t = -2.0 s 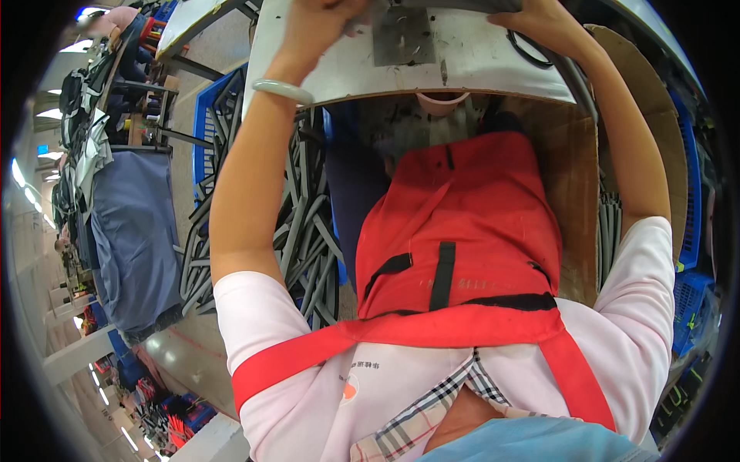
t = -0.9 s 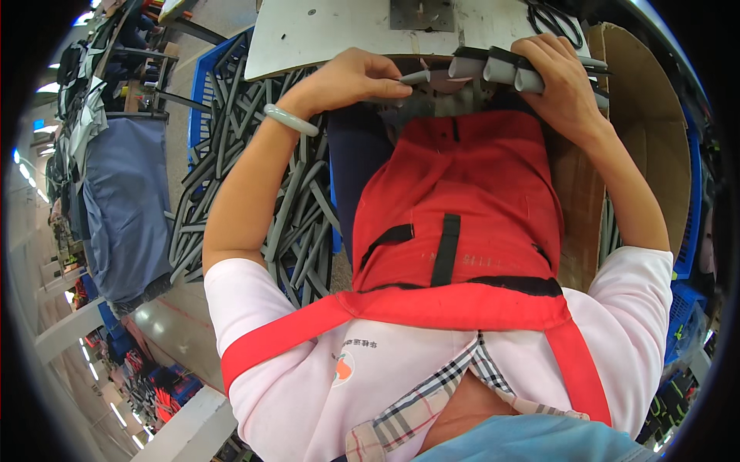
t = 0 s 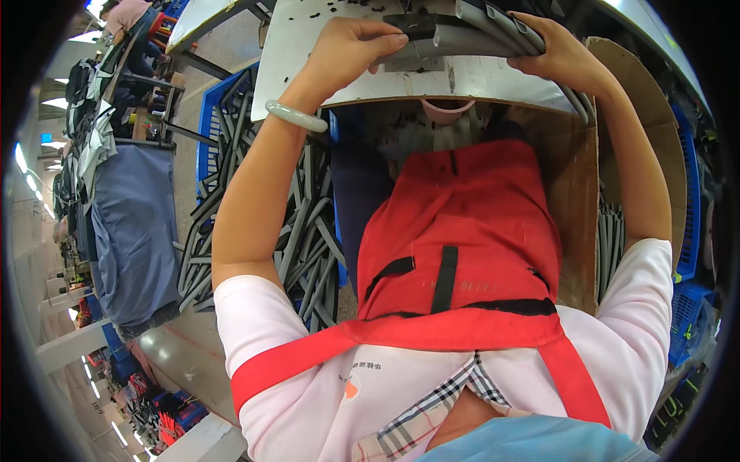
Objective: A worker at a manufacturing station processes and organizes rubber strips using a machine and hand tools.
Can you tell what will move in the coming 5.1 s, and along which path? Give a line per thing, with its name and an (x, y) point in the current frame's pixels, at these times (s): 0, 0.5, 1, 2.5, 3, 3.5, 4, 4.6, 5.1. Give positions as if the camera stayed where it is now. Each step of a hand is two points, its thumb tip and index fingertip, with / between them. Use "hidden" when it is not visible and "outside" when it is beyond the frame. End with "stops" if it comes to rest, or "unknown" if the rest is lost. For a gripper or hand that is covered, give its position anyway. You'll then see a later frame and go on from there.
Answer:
bundle of gray rubber strips: (515, 37) (509, 20) (524, 16) (537, 27) (542, 40) (630, 195) (613, 201) hidden hidden
gray rubber strip: hidden hidden hidden (378, 31) (368, 28) (315, 66) (314, 67) (489, 211) (484, 180)
left hand: (405, 42)/(401, 41) (393, 22)/(394, 23) outside/(376, 3) (390, 22)/(393, 21) (376, 15)/(383, 16) (311, 61)/(313, 62) (312, 61)/(311, 65) (484, 205)/(486, 194) (424, 208)/(429, 205)
right hand: (514, 60)/(507, 15) (504, 45)/(496, 12) (519, 34)/(517, 10) (551, 62)/(533, 35) (511, 33)/(506, 16) (684, 140)/(677, 138) (605, 222)/(607, 212) (445, 215)/(441, 181) (482, 241)/(481, 234)

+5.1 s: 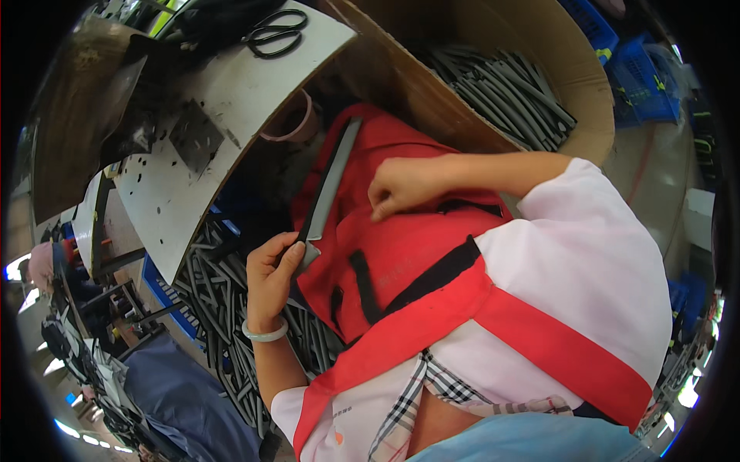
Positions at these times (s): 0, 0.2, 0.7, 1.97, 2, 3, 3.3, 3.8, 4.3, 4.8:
gray rubber strip: (331, 179) (326, 219) (230, 89) (198, 84) (202, 73) hidden hidden hidden hidden hidden
bundle of gray rubber strips: hidden hidden hidden hidden hidden (233, 83) (216, 77) (199, 74) (225, 130) (248, 134)
left hand: (304, 247)/(309, 239) (312, 236)/(318, 226) (184, 161)/(187, 158) (156, 138)/(167, 139) (154, 141)/(164, 141) (183, 170)/(193, 168) (165, 153)/(179, 153) (159, 135)/(165, 138) (200, 158)/(203, 147) (215, 166)/(219, 158)
right hand: (378, 222)/(378, 213) (322, 221)/(289, 210) (225, 120)/(202, 109) (202, 91)/(186, 73) (202, 87)/(187, 69) (233, 108)/(207, 82) (216, 102)/(202, 66) (201, 90)/(187, 56) (204, 167)/(217, 150) (203, 140)/(219, 137)

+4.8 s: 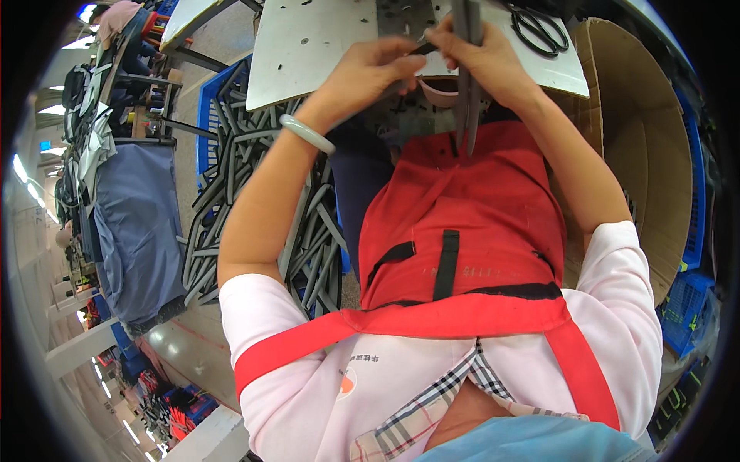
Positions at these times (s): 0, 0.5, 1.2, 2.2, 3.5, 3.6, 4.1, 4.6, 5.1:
bundle of gray rubber strips: (467, 69) (460, 51) (485, 52) (466, 121) (498, 90) (496, 78) (476, 4) outside (462, 96)
left hand: (417, 60)/(416, 57) (373, 13)/(374, 13) (313, 4)/(320, 5) (386, 56)/(394, 64) (425, 120)/(423, 125) (417, 101)/(416, 107) (394, 16)/(390, 14) outside/(384, 6) (457, 23)/(451, 27)
right hand: (431, 33)/(437, 45) outside/(436, 0) outside (462, 91)/(422, 104) (483, 110)/(478, 61) (487, 100)/(478, 51) (465, 28)/outside (457, 3)/outside (389, 131)/(380, 122)

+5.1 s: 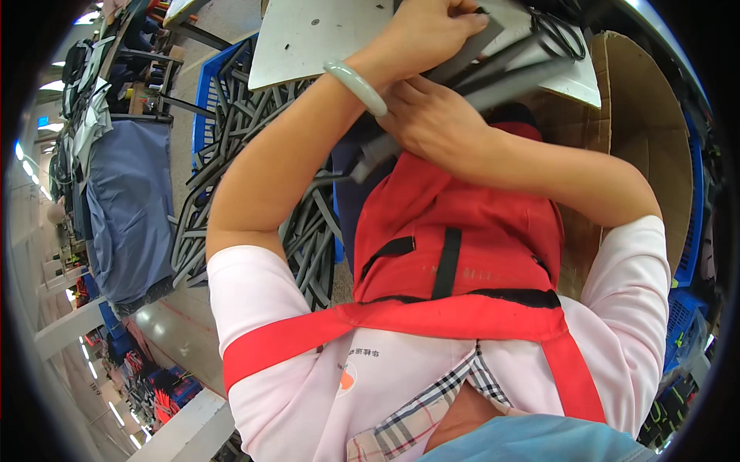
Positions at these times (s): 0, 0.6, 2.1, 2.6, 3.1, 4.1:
bundle of gray rubber strips: (480, 92) (535, 19) (515, 62) (574, 23) (574, 23) (503, 118)
left hand: (485, 19)/(477, 22) (412, 26)/(411, 29) (397, 85)/(401, 82) (411, 10)/(408, 6) outside (500, 54)/(496, 53)
right hand: (402, 119)/(393, 109) (528, 37)/outside (516, 84)/(509, 35) (555, 42)/(563, 27) (546, 19)/(551, 7) (440, 124)/(436, 112)

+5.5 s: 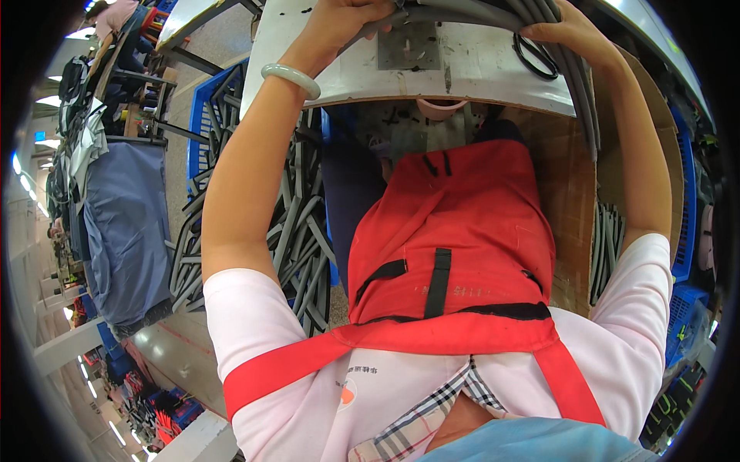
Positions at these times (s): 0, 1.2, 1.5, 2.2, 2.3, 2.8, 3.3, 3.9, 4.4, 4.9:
bundle of gray rubber strips: (546, 25) (585, 196) (587, 201) hidden hidden hidden hidden hidden hidden hidden
gray rubber strip: (370, 28) (304, 69) (309, 68) (478, 191) (509, 231) (520, 162) (490, 183) (476, 29) (470, 8) hidden
left hand: (386, 5)/(392, 12) (307, 61)/(306, 61) (311, 59)/(310, 59) (475, 185)/(478, 179) (504, 228)/(512, 220) (419, 181)/(418, 170) (450, 181)/(447, 188) (399, 28)/(397, 27) (391, 8)/(393, 11) (476, 64)/(470, 62)
right hand: (531, 38)/(534, 28) (584, 194)/(576, 189) (580, 216)/(574, 209) (556, 192)/(555, 169) (573, 175)/(586, 151) (516, 169)/(506, 158) (474, 208)/(456, 164) (446, 35)/(436, 5) (447, 13)/outside (382, 140)/(374, 129)

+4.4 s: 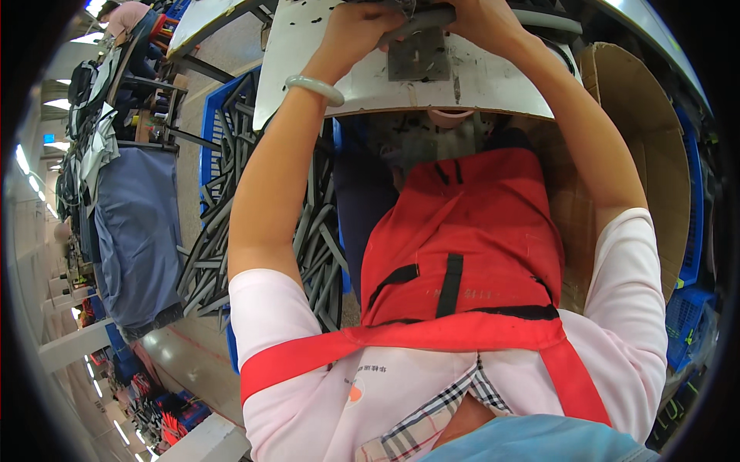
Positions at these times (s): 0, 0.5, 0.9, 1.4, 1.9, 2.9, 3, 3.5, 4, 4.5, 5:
bundle of gray rubber strips: hidden (490, 119) (500, 62) (494, 35) (489, 28) (489, 64) (490, 63) (501, 29) (499, 23) (484, 93) (493, 70)
left hand: (397, 19)/(399, 22) (482, 75)/(476, 73) (413, 82)/(415, 88) (398, 39)/(399, 38) (389, 31)/(393, 32) (398, 97)/(398, 102) (398, 97)/(399, 102) (399, 40)/(396, 34) (397, 27)/(398, 36) (390, 51)/(385, 53) (394, 119)/(393, 125)
right hand: (451, 23)/(447, 5) (391, 151)/(384, 140) (478, 80)/(463, 39) (472, 54)/(470, 16) (467, 44)/(466, 7) (471, 82)/(466, 46) (475, 82)/(474, 44) (487, 51)/(489, 12) (482, 40)/outside (467, 98)/(456, 70) (489, 89)/(478, 44)

